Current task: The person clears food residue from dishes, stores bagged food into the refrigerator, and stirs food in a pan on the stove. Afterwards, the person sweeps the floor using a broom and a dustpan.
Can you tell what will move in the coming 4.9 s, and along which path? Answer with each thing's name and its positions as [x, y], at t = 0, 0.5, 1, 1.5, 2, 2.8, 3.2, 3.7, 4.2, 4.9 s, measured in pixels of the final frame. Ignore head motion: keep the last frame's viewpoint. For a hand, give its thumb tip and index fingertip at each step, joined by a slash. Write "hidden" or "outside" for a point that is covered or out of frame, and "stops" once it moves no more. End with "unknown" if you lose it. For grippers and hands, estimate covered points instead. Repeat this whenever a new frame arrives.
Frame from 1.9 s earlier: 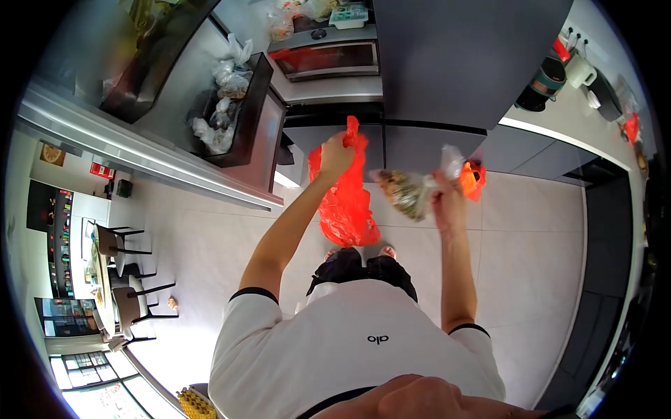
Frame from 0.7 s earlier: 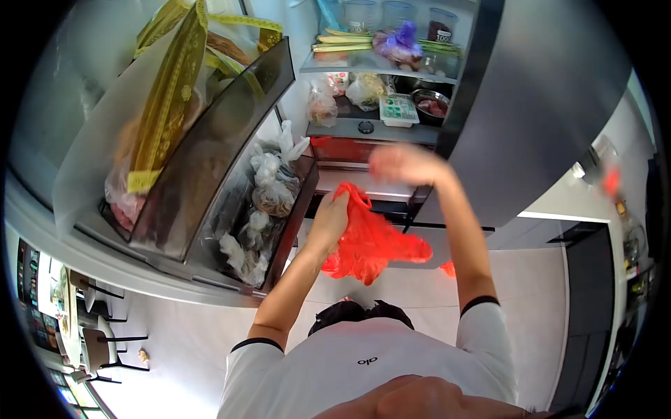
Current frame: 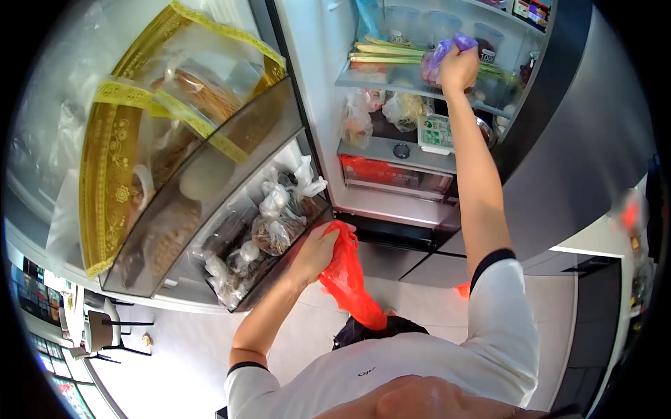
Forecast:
large red plastic bag: [347, 278] [376, 261] [395, 269] [403, 248] [423, 223] [408, 39] [406, 41] [425, 41] stops
purple bag of food: [442, 61] [410, 276] hidden hidden hidden hidden hidden hidden hidden hidden
refrigerator door with shelves: [173, 178] [173, 178] [173, 178] [173, 178] [173, 178] [173, 178] [173, 178] [173, 178] [179, 182] [433, 343]
left hand: [339, 228]/[354, 230] [368, 229]/[380, 231] [384, 223]/[401, 221] [400, 190]/[422, 192] [475, 283]/[488, 269] [392, 58]/[367, 44] [380, 55]/[358, 43] [230, 345]/[220, 342] [146, 295]/[148, 276] [435, 359]/[377, 371]
right hand: [453, 42]/[461, 46] [416, 237]/[409, 238] [363, 273]/[365, 256] [403, 287]/[417, 262] [411, 200]/[420, 171] [407, 32]/[424, 25] [396, 51]/[409, 29] [446, 200]/[449, 191] [480, 260]/[484, 252] [546, 396]/[552, 392]

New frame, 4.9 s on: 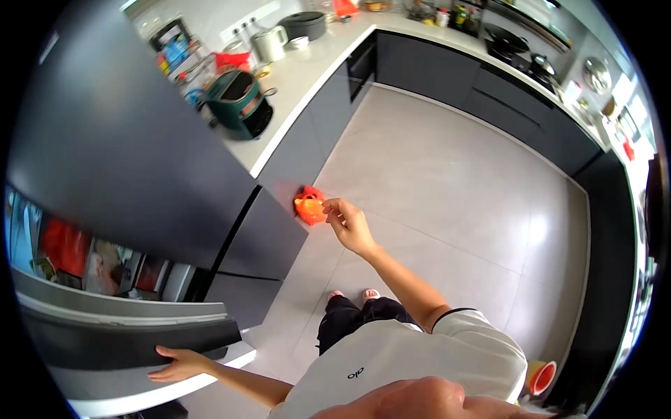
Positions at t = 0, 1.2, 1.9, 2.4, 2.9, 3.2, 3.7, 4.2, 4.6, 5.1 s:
refrigerator door with shelves: [126, 351] [207, 102] hidden hidden hidden hidden hidden hidden hidden hidden
steel pan lid with black knob: [542, 63] [542, 63] [542, 63] [542, 63] [542, 63] [542, 63] [543, 62] [522, 36] [511, 43] [513, 41]
metal spatula with wooden handle: hidden hidden [558, 92] [558, 92] [558, 92] [558, 92] [557, 90] [564, 81] [558, 70] [551, 71]
left hand: [156, 349]/[149, 376] [356, 128]/[346, 121] [515, 92]/[515, 91] [540, 71]/[539, 72] [552, 59]/[551, 59] [551, 55]/[549, 53] [549, 55]/[545, 52] [527, 29]/[523, 27] [516, 34]/[512, 31] [518, 31]/[514, 30]
right hand: [333, 213]/[328, 206] [480, 143]/[481, 136] [559, 130]/[559, 127] [573, 110]/[573, 109] [570, 98]/[571, 98] [564, 94]/[566, 94] [562, 95]/[563, 94] [567, 85]/[569, 83] [568, 73]/[566, 70] [563, 71]/[560, 71]

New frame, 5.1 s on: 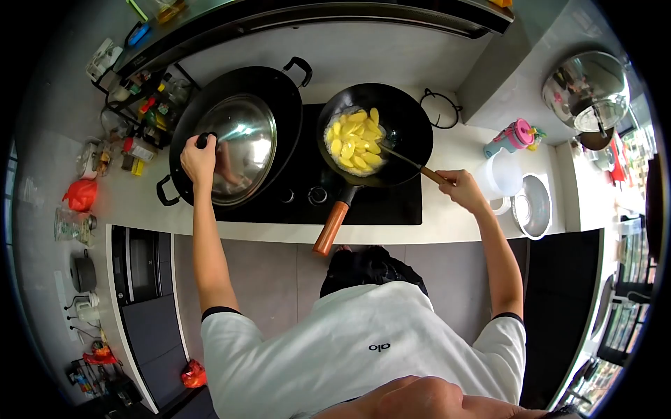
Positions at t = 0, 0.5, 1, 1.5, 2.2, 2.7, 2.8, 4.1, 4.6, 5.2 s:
steel pan lid with black knob: [234, 149] [233, 149] [238, 146] [238, 151] [258, 139] [318, 123] [336, 122] [405, 142] [458, 254] hidden
metal spatula with wooden handle: [406, 159] [401, 159] [441, 151] [403, 161] [411, 194] [463, 167] [454, 181] [468, 189] [490, 274] hidden
yellow potato slices: [354, 140] [360, 149] [372, 141] [356, 135] [382, 144] [382, 144] [382, 144] hidden hidden hidden
left hand: [210, 135]/[200, 138] [208, 134]/[197, 137] [212, 131]/[200, 133] [208, 136]/[198, 139] [226, 122]/[215, 122] [289, 93]/[275, 91] [310, 91]/[294, 87] [401, 123]/[383, 99] [498, 309]/[505, 301] outside
right hand: [445, 186]/[438, 173] [447, 204]/[439, 184] [478, 176]/[473, 171] [435, 185]/[427, 170] [451, 233]/[437, 207] [471, 227]/[472, 211] [464, 233]/[466, 216] [442, 224]/[449, 218] [469, 347]/[480, 353] outside

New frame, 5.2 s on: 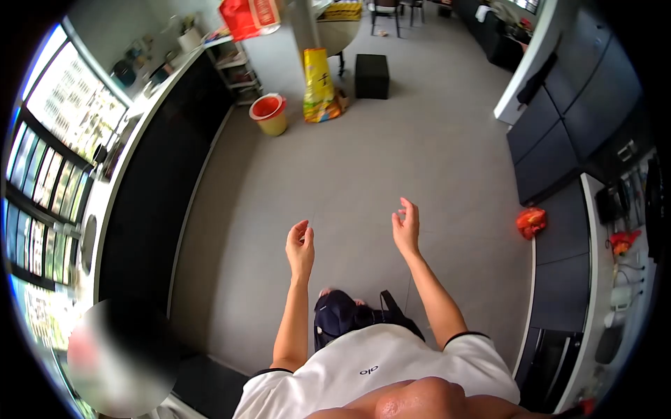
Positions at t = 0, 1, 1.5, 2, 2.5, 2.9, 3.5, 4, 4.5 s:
left hand: [309, 228]/[306, 222] [433, 36]/[431, 37] [448, 18]/[447, 19] [480, 16]/[479, 16] [501, 19]/[500, 20] [525, 32]/[525, 33] [547, 46]/[547, 47] [569, 61]/[569, 62] [585, 76]/[584, 77]
right hand: [396, 215]/[402, 199] [488, 68]/[492, 67] [491, 41]/[494, 41] [513, 44]/[516, 45] [526, 40]/[528, 41] [545, 55]/[547, 57] [565, 65]/[566, 65] [581, 83]/[582, 84] [598, 92]/[599, 93]

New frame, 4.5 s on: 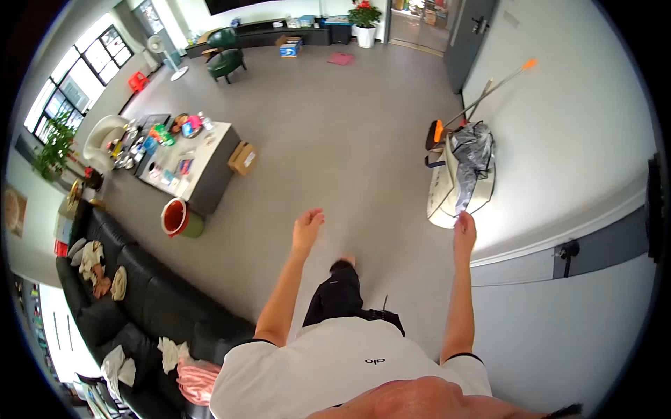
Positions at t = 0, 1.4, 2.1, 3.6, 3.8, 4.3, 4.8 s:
orange broom with metal handle: [474, 104] [478, 110] [448, 95] [295, 235] [288, 265] [292, 335] [255, 413]
beige long-handled dustpan: [437, 150] [446, 97] [435, 90] [320, 280] [335, 320] [354, 414] outside
left hand: [320, 214]/[321, 211] [414, 72]/[412, 75] [419, 82]/[418, 86] [344, 256]/[343, 248] [363, 285]/[359, 278] [377, 374]/[372, 370] outside
right hand: [459, 220]/[462, 212] [484, 96]/[484, 96] [463, 78]/[462, 78] [301, 197]/[300, 197] [289, 234]/[287, 232] [288, 314]/[284, 325] [247, 415]/[248, 417]

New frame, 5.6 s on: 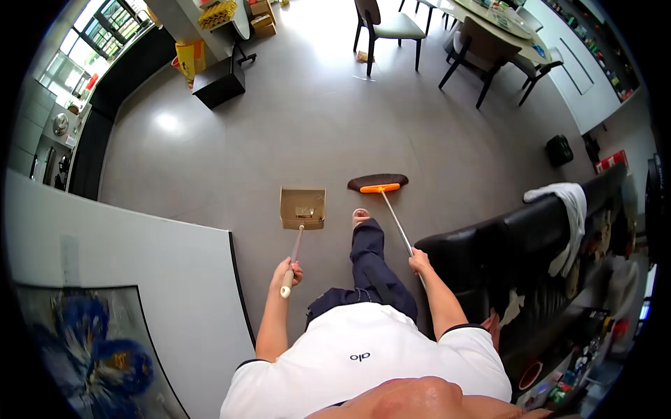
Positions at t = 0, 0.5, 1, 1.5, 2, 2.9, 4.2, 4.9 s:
orange broom with metal handle: [401, 229] [379, 115] [348, 50] [336, 7] [344, 4] [316, 12] [324, 27] [300, 34]
beige long-handled dustpan: [303, 208] [296, 95] [296, 42] [298, 13] [301, 7] [300, 10] [313, 26] [309, 29]
crumpled brown wrapper: [362, 57] [362, 57] [362, 57] [362, 57] [362, 57] [362, 57] [329, 19] [309, 23]
left hand: [288, 256]/[294, 263] [282, 131]/[287, 132] [278, 62]/[280, 62] [283, 25]/[285, 24] [280, 15]/[280, 14] [278, 16]/[278, 15] [291, 29]/[290, 28] [294, 32]/[293, 30]
right hand: [414, 259]/[411, 247] [388, 130]/[389, 125] [356, 62]/[360, 59] [337, 13]/[341, 11] [341, 7]/[342, 9] [308, 10]/[313, 13] [310, 29]/[315, 32] [289, 33]/[292, 39]

